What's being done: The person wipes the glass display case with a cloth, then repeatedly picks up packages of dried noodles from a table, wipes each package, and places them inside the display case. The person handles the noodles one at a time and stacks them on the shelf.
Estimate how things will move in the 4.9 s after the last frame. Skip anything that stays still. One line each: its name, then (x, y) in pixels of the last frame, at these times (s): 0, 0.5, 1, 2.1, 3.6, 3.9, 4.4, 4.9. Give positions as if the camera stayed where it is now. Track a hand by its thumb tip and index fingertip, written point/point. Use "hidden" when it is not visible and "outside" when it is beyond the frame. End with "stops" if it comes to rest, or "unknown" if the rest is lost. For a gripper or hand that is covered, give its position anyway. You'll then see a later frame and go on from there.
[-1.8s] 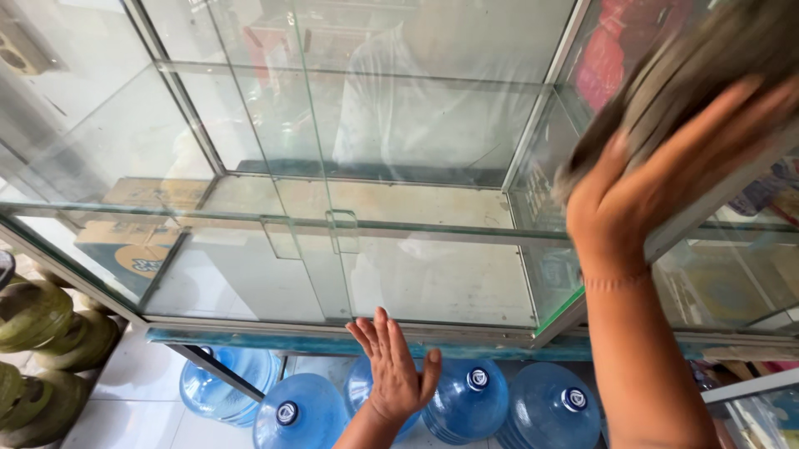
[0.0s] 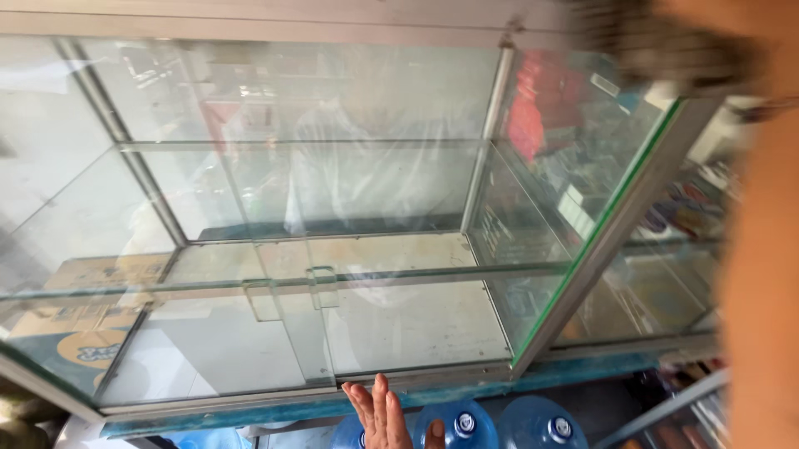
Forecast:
gray checked cloth: hidden hidden hidden outside (297, 354) (321, 234) (377, 310) (404, 388)
left hand: (434, 414)/(389, 389) (441, 427)/(393, 400) outside/(338, 447) outside (182, 390)/(119, 365) (245, 336)/(207, 298) (300, 326)/(270, 273) (292, 310)/(261, 276)

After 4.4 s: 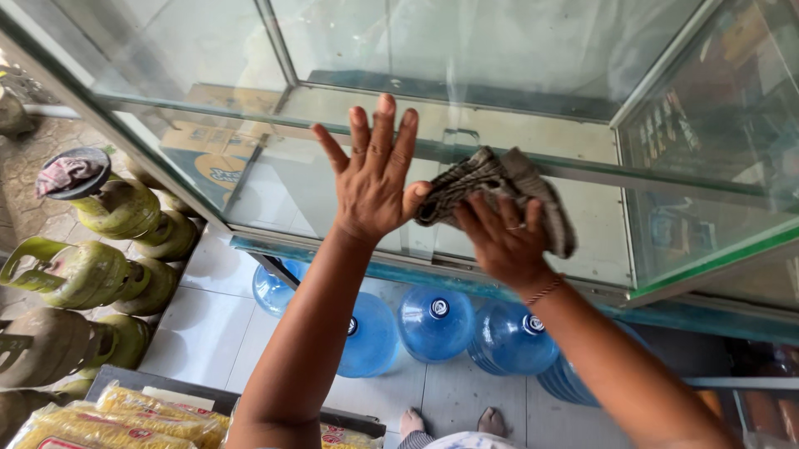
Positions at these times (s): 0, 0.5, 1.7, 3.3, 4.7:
gray checked cloth: (497, 193) (496, 279) (474, 329) (607, 74) (723, 171)
left hand: (428, 180)/(408, 111) (420, 161)/(401, 111) (406, 156)/(388, 103) (400, 159)/(378, 120) (488, 199)/(467, 158)
right hand: (474, 229)/(459, 208) (494, 302)/(481, 284) (508, 315)/(498, 298) (582, 128)/(561, 89) (646, 194)/(700, 160)

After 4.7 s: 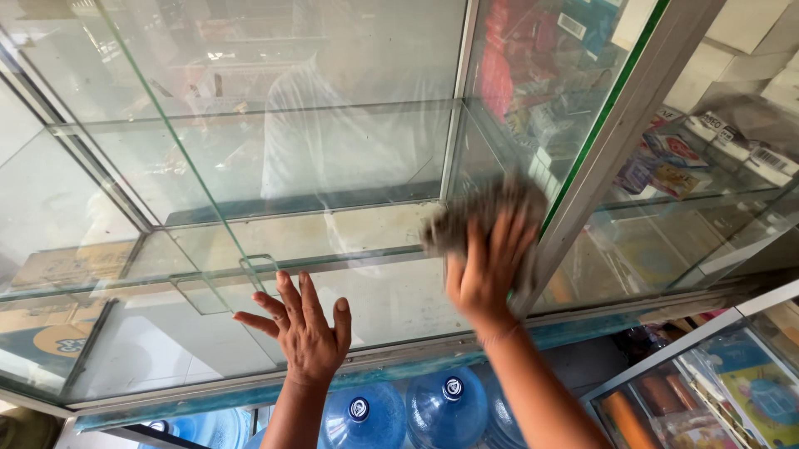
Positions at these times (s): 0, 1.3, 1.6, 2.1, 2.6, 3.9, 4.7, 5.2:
gray checked cloth: (489, 224) (439, 229) (454, 239) (364, 60) (239, 144) (425, 286) (441, 286) (333, 270)
sliding glass door: (87, 237) (87, 237) (87, 237) (87, 237) (87, 237) (80, 278) (296, 242) (316, 235)
left hand: (338, 297)/(300, 272) (362, 310)/(323, 280) (347, 327)/(307, 300) (246, 338)/(187, 321) (229, 331)/(175, 310) (334, 324)/(278, 294) (202, 351)/(170, 338) (239, 352)/(211, 332)
right hand: (452, 255)/(472, 221) (439, 259)/(431, 234) (457, 266)/(452, 248) (316, 104)/(319, 41) (271, 202)/(256, 155) (428, 306)/(425, 288) (438, 316)/(436, 290) unknown

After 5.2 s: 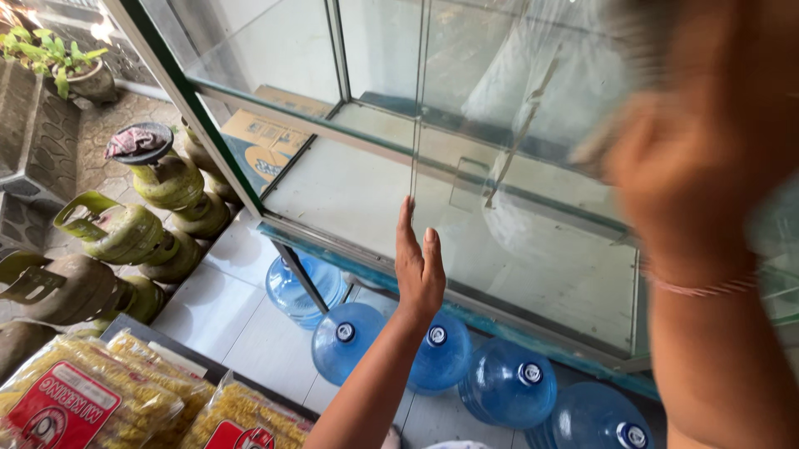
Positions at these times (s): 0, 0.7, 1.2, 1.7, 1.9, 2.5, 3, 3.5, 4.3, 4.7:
gray checked cloth: (578, 204) (412, 74) (354, 82) (262, 103) (265, 52) (324, 191) (273, 221) (365, 236) (545, 387) (591, 396)
left hand: (427, 232)/(405, 201) (332, 229)/(342, 190) (225, 240)/(229, 192) (210, 254)/(207, 205) (211, 260)/(200, 210) (142, 303)/(113, 257) (145, 306)/(115, 260) (268, 272)/(251, 216) (433, 266)/(410, 222) (526, 293)/(503, 243)

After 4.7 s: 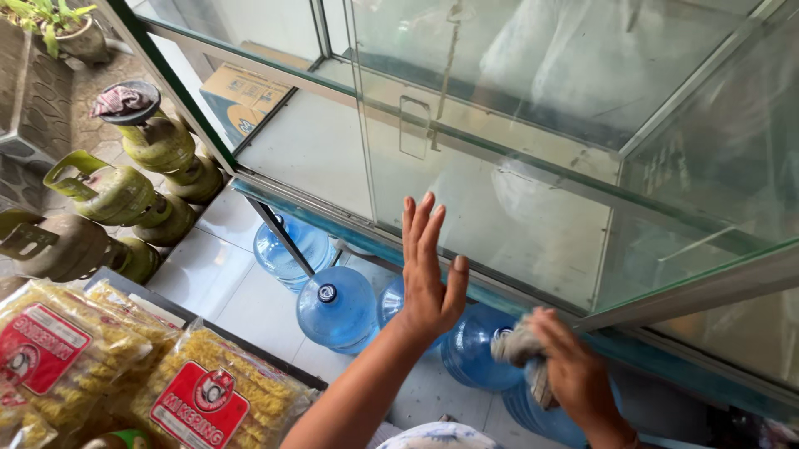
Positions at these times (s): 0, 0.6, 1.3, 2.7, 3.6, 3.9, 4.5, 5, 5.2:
gray checked cloth: (527, 355) (610, 268) (598, 279) (609, 265) (541, 276) (508, 252) (399, 213) (414, 300) (423, 370)
sliding glass door: (506, 137) (503, 102) (314, 66) (283, 151) stops
sliding glass door: (549, 150) (549, 150) (549, 150) (549, 150) (517, 115) (451, 115) (326, 99) (307, 166) (307, 166)
left hand: (458, 253)/(438, 207) (470, 193)/(440, 140) (308, 114)/(269, 69) (498, 230)/(493, 183) (508, 183)/(547, 168) (502, 230)/(514, 188) (466, 282)/(468, 242) (425, 358)/(418, 320) (392, 417)/(370, 379)
right hand: (569, 344)/(547, 316) (618, 293)/(634, 280) (616, 268)/(632, 253) (587, 286)/(618, 265) (549, 293)/(563, 267) (505, 273)/(516, 243) (459, 241)/(437, 222) (432, 314)/(424, 295) (431, 359)/(419, 343)

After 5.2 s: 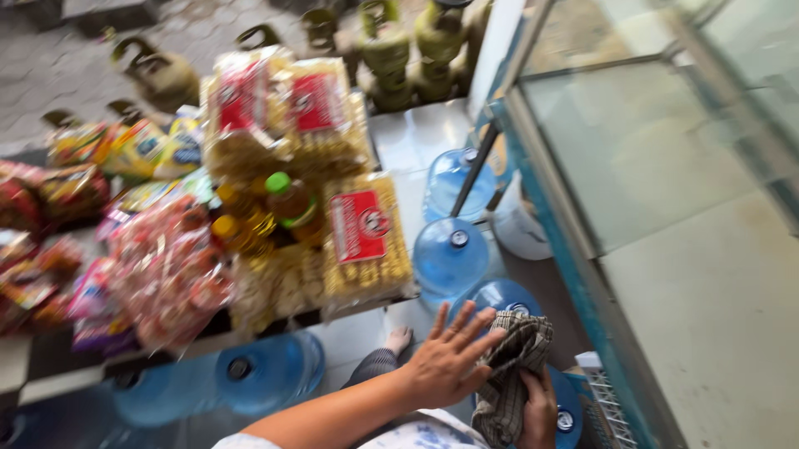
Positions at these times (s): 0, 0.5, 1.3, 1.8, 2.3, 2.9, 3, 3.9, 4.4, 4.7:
gray checked cloth: (512, 368) (441, 277) (416, 253) (424, 270) (449, 261) (439, 204) (459, 205) (438, 274) (497, 263) (491, 305)
dried noodle package with red label: (365, 232) (365, 232) (367, 234) (379, 235) (383, 236) (417, 288) (420, 287) (410, 219) (434, 263) (439, 263)
left hand: (486, 371)/(497, 329) (324, 286)/(302, 253) (343, 225)/(352, 229) (364, 229)/(362, 223) (365, 247)/(374, 229) (397, 300)/(406, 273) (400, 303)/(409, 277) (397, 245)/(410, 231) (407, 273)/(416, 253) (412, 258)/(413, 229)
right hand: (529, 369)/(526, 348) (450, 278)/(457, 263) (404, 258)/(416, 242) (423, 268)/(425, 252) (440, 271)/(445, 249) (445, 240)/(440, 207) (456, 236)/(457, 201) (438, 310)/(429, 278) (503, 260)/(507, 242) (480, 302)/(480, 278)

